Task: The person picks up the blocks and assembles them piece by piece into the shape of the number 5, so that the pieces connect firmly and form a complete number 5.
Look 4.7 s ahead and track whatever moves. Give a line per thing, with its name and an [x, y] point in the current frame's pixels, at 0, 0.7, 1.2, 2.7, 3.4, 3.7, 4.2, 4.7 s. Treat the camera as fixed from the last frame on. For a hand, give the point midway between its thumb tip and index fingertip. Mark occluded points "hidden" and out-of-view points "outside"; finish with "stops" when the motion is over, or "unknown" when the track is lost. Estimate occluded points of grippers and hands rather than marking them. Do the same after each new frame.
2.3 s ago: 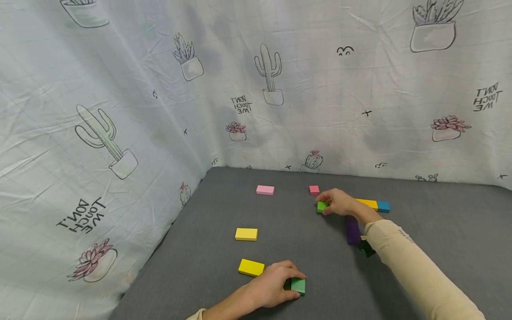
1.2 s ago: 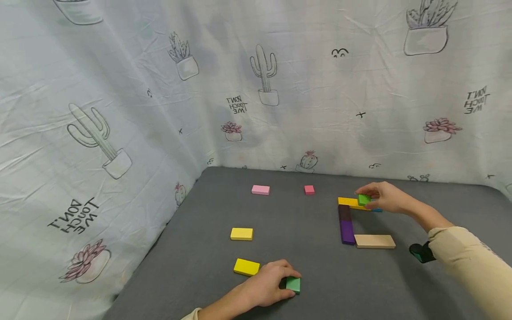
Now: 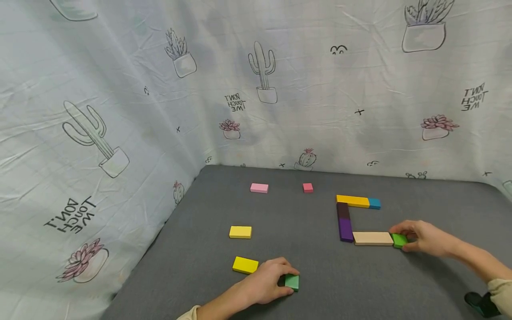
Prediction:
bright yellow rectangular block: [246, 265] [246, 265] [246, 265] [246, 265] [245, 264] [246, 263] [253, 249] [269, 228]
right hand: [395, 244] [393, 237] [370, 207] [243, 256] [239, 269] [241, 268] [247, 251] [263, 229]

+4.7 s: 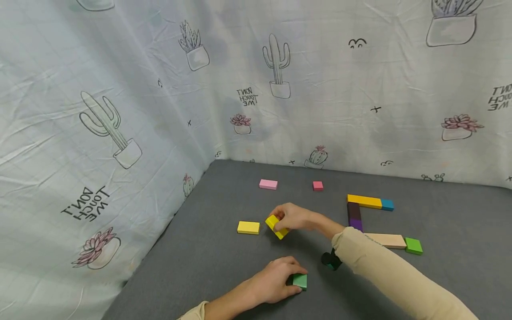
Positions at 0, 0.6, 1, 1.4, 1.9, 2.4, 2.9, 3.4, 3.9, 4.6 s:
bright yellow rectangular block: [277, 227] [307, 208] [329, 201] [361, 197] [402, 210] [420, 238] [428, 264] [419, 266] stops
right hand: [271, 227] [300, 204] [325, 198] [358, 191] [401, 204] [422, 232] [431, 260] [424, 265] [421, 265] [420, 265]

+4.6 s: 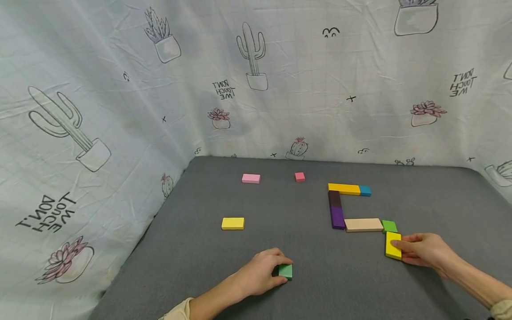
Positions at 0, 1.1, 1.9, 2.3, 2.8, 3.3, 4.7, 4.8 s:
right hand: [395, 246] [407, 221] [373, 189] [350, 177] [307, 177] [264, 190] [225, 223] [225, 224]

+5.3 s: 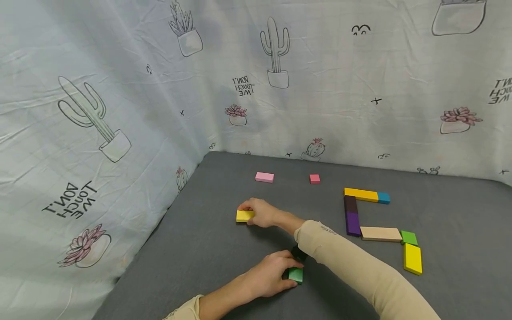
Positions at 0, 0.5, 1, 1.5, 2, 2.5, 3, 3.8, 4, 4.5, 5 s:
pale yellow rectangular block: [246, 216] [266, 205] [296, 202] [320, 214] [343, 231] [372, 256] [392, 278] [406, 288] [406, 290] [406, 292] hidden
right hand: [240, 218] [259, 207] [290, 204] [313, 217] [336, 234] [364, 262] [386, 285] [399, 295] stops

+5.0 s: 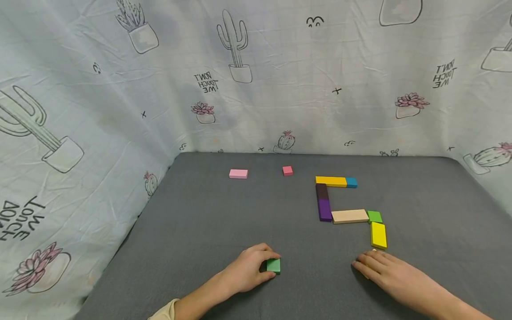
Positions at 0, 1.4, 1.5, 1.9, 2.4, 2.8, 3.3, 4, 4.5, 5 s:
right hand: [362, 275] [367, 268] [367, 268] [364, 268] [351, 248] [347, 207] [327, 180] [292, 159] [270, 157] [259, 159]

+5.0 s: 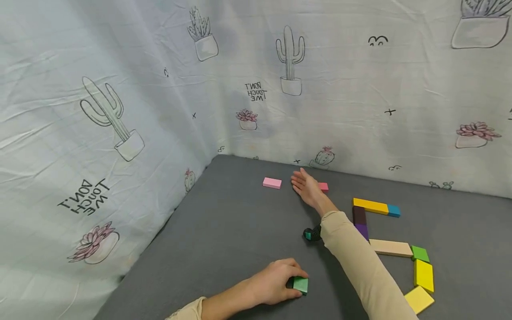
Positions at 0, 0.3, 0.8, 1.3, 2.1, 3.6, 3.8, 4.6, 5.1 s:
light pink rectangular block: [272, 183] [272, 183] [270, 185] [271, 185] [271, 188] [315, 207] [324, 213] [357, 267] [379, 290]
right hand: [296, 171] [288, 169] [280, 173] [270, 183] [269, 189] [311, 208] [319, 215] [350, 270] [372, 296]

